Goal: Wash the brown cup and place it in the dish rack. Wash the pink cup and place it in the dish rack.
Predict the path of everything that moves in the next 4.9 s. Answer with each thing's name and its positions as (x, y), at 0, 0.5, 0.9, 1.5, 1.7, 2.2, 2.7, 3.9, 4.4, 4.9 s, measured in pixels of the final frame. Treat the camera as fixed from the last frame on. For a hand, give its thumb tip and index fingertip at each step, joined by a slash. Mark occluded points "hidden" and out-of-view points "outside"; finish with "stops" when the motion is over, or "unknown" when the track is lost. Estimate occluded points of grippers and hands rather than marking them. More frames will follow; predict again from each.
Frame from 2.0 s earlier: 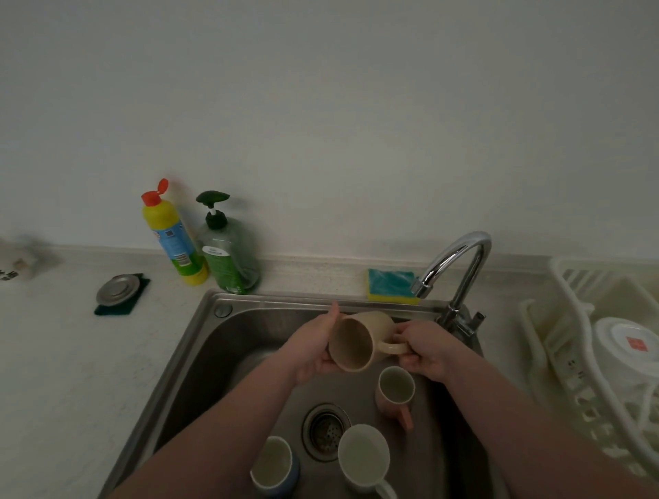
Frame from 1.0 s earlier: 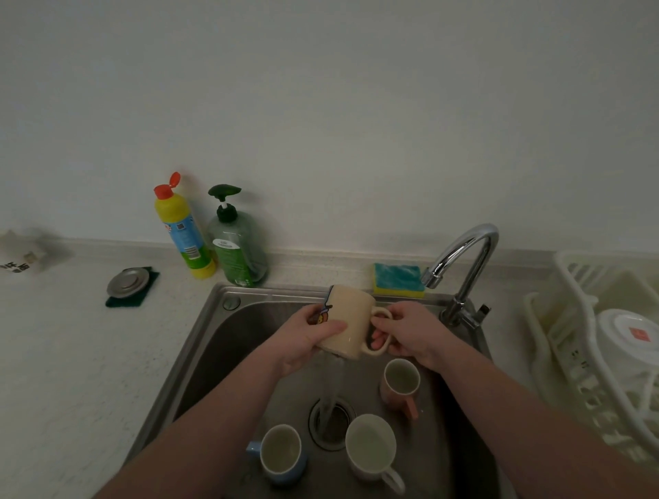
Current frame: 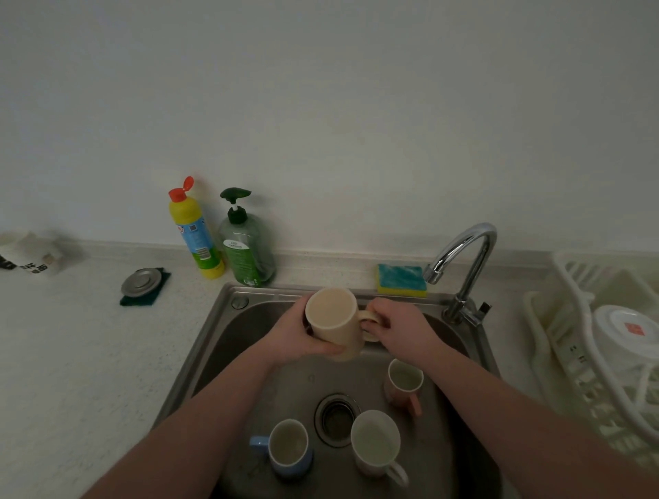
light brown mug: (336, 322) (338, 325) (341, 319) (528, 288) (626, 299) outside outside outside outside outside
left hand: (341, 352)/(329, 297) (346, 360)/(332, 300) (343, 356)/(333, 297) (562, 333)/(555, 253) outside outside outside outside/(656, 293) (609, 324)/(588, 314) (421, 326)/(412, 317)
right hand: (362, 320)/(371, 321) (366, 328)/(379, 333) (372, 324)/(390, 331) (627, 299)/outside outside outside outside outside outside (470, 312)/(473, 322)

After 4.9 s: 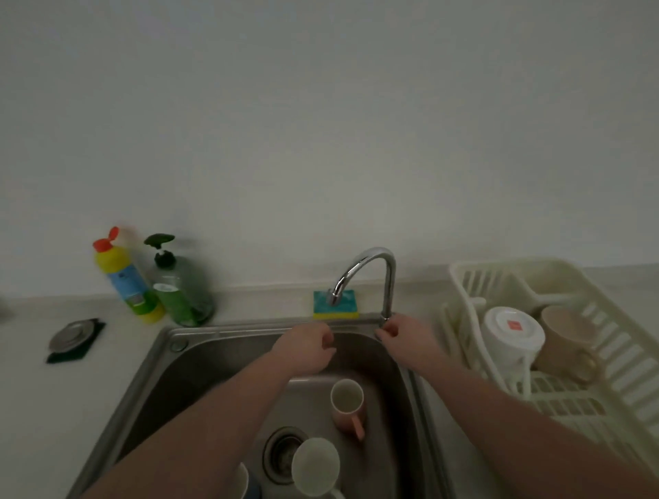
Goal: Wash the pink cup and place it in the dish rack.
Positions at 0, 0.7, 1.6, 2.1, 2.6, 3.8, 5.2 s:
yellow and teal sponge: (335, 303) (333, 304) (254, 290) (209, 253) (207, 253) (256, 328) (380, 383)
left hand: (335, 347)/(330, 339) (280, 319)/(278, 316) (190, 252)/(184, 252) (162, 227)/(166, 235) (164, 227)/(164, 235) (183, 291)/(170, 289) (367, 416)/(358, 435)
right hand: (377, 328)/(383, 337) (332, 295)/(350, 295) (246, 284)/(255, 281) (194, 248)/(204, 245) (192, 249)/(201, 245) (247, 322)/(259, 318) (376, 373)/(389, 370)

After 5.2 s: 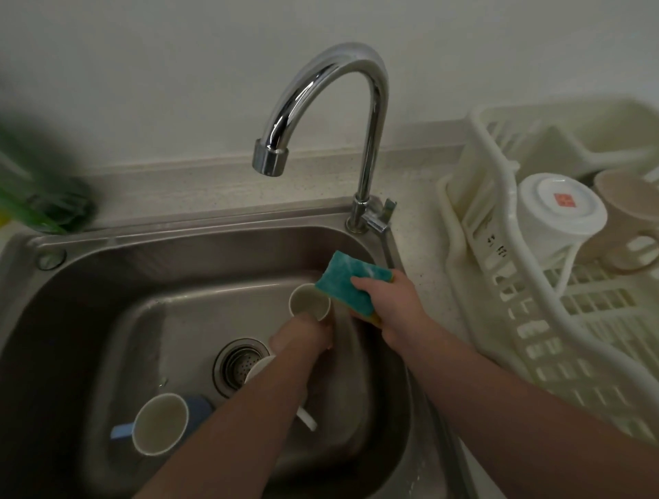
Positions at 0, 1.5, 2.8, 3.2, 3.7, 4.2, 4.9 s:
pink mug: (311, 310) (141, 250) (17, 91) (5, 56) (59, 100) (18, 50) (12, 61)
yellow and teal sponge: (353, 287) (244, 256) outside outside (79, 174) (14, 108) (28, 142)
left hand: (336, 324)/(326, 343) (115, 290)/(136, 279) outside outside outside outside outside
right hand: (349, 276)/(366, 271) (239, 252)/(254, 237) outside outside (116, 194)/outside (12, 135)/outside (59, 155)/outside

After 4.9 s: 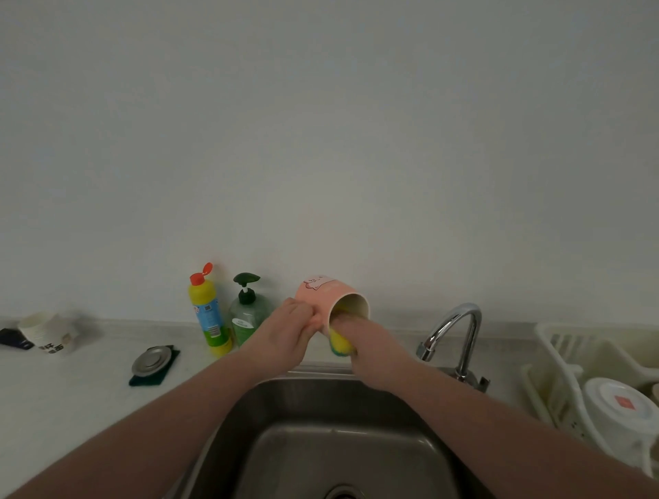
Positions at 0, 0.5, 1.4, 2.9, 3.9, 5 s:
pink mug: (332, 305) (336, 303) (339, 326) (353, 340) (361, 407) (367, 443)
yellow and teal sponge: (340, 339) (345, 327) (356, 359) (360, 364) (364, 437) (379, 484)
left hand: (319, 318)/(309, 329) (323, 316)/(313, 326) (330, 330)/(316, 338) (356, 387)/(323, 323) (364, 441)/(353, 373) (365, 479)/(368, 399)
right hand: (350, 345)/(323, 317) (348, 336)/(328, 311) (372, 361)/(332, 333) (362, 369)/(349, 351) (364, 440)/(344, 416) (381, 479)/(350, 447)

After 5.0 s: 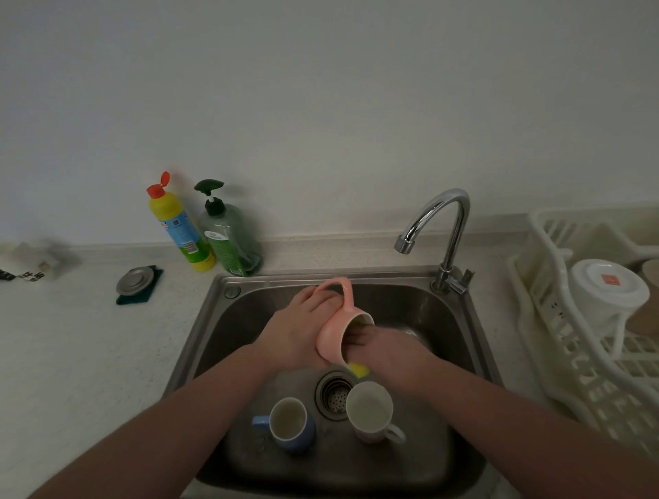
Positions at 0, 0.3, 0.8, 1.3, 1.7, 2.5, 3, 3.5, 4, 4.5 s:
pink mug: (344, 334) (341, 332) (344, 328) (344, 327) (343, 323) (345, 311) (345, 310) (347, 323) stops
yellow and teal sponge: (357, 367) (347, 361) (357, 362) (358, 361) (354, 352) (350, 344) (354, 339) (363, 355) (366, 355) (357, 353)
left hand: (342, 364)/(345, 295) (338, 360)/(342, 293) (333, 362)/(347, 289) (339, 356)/(345, 285) (338, 352)/(346, 283) (358, 333)/(335, 280) (343, 338)/(344, 272) (344, 351)/(350, 282) (345, 347)/(351, 281) (339, 349)/(352, 281)
right hand: (360, 364)/(329, 339) (346, 360)/(323, 341) (360, 359)/(329, 335) (359, 358)/(329, 329) (352, 354)/(326, 329) (351, 344)/(334, 327) (352, 335)/(329, 316) (363, 350)/(334, 331) (368, 347)/(334, 328) (361, 352)/(331, 330)

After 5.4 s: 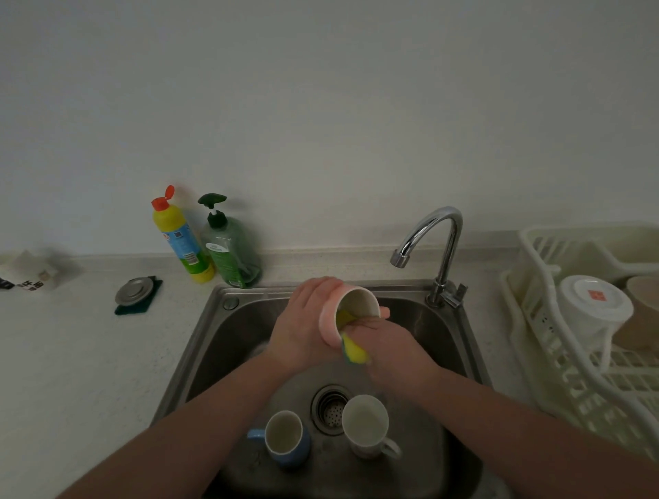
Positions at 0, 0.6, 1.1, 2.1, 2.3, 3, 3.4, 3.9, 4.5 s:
pink mug: (348, 316) (346, 327) (350, 332) (351, 307) (348, 307) (339, 309) (338, 342) (345, 365) (356, 388)
yellow and teal sponge: (353, 347) (357, 351) (365, 360) (364, 337) (363, 337) (380, 303) (373, 320) (369, 351) (380, 383)
left hand: (365, 329)/(341, 281) (346, 355)/(348, 294) (348, 365)/(356, 296) (366, 319)/(354, 273) (364, 319)/(347, 279) (347, 336)/(343, 283) (341, 333)/(343, 323) (348, 352)/(344, 350) (354, 369)/(346, 372)
right hand: (359, 350)/(339, 331) (358, 359)/(339, 348) (364, 362)/(344, 347) (369, 338)/(336, 314) (368, 341)/(340, 321) (407, 327)/(375, 298) (376, 358)/(362, 311) (362, 338)/(368, 321) (378, 364)/(372, 359)

